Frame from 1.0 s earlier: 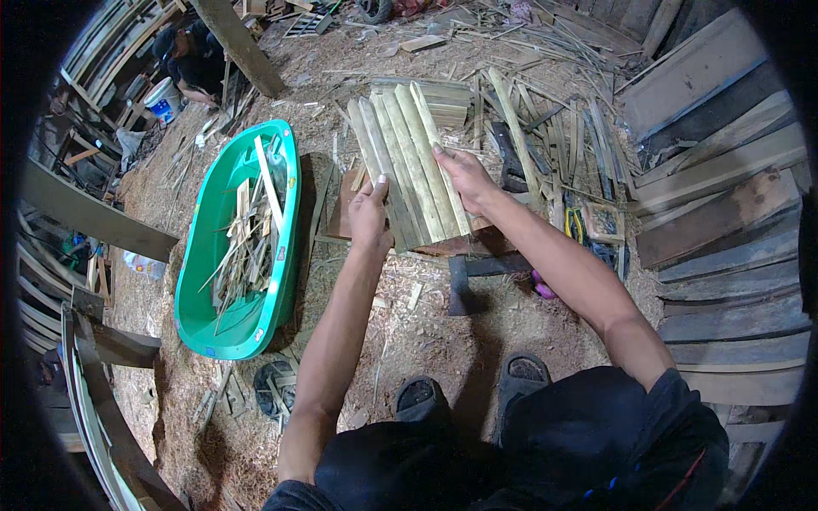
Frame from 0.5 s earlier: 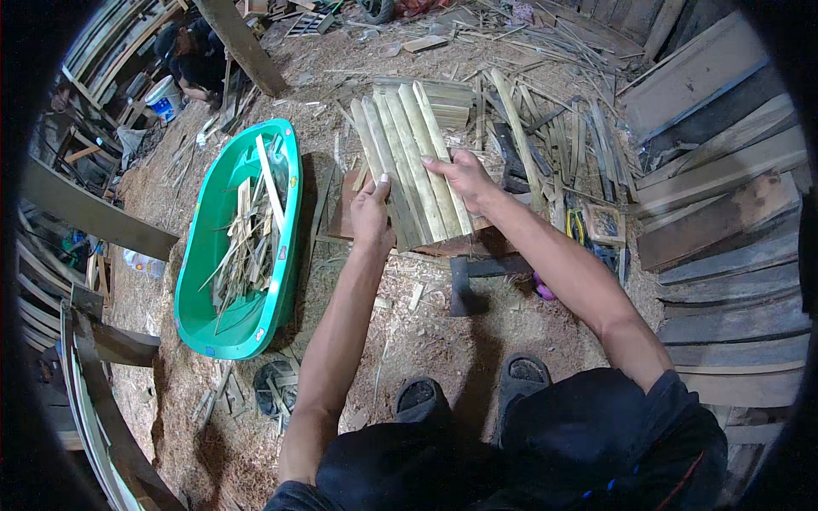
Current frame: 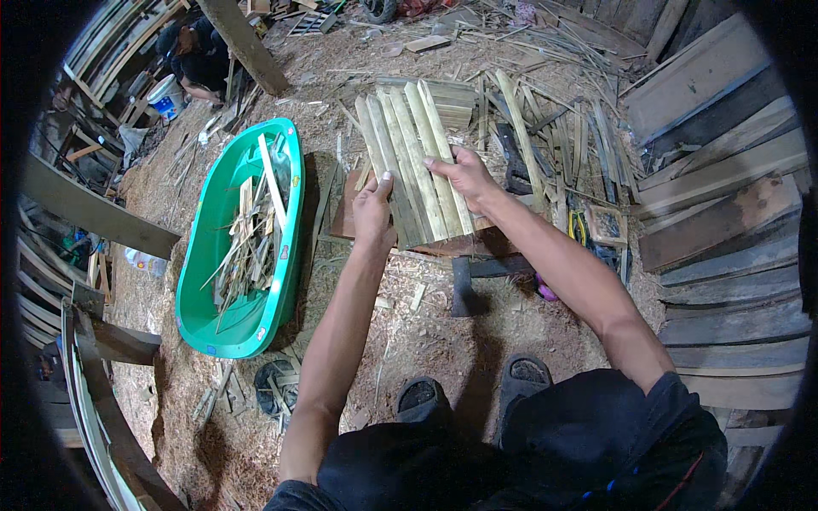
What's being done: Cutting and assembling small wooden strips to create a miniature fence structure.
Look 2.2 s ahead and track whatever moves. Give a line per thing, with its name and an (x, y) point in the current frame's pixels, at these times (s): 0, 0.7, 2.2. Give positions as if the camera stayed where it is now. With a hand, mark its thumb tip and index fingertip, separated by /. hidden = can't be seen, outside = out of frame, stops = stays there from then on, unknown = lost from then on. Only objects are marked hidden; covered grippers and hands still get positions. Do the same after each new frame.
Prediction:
right hand: (425, 160)/(424, 158) (419, 169)/(427, 158) (410, 176)/(410, 160)

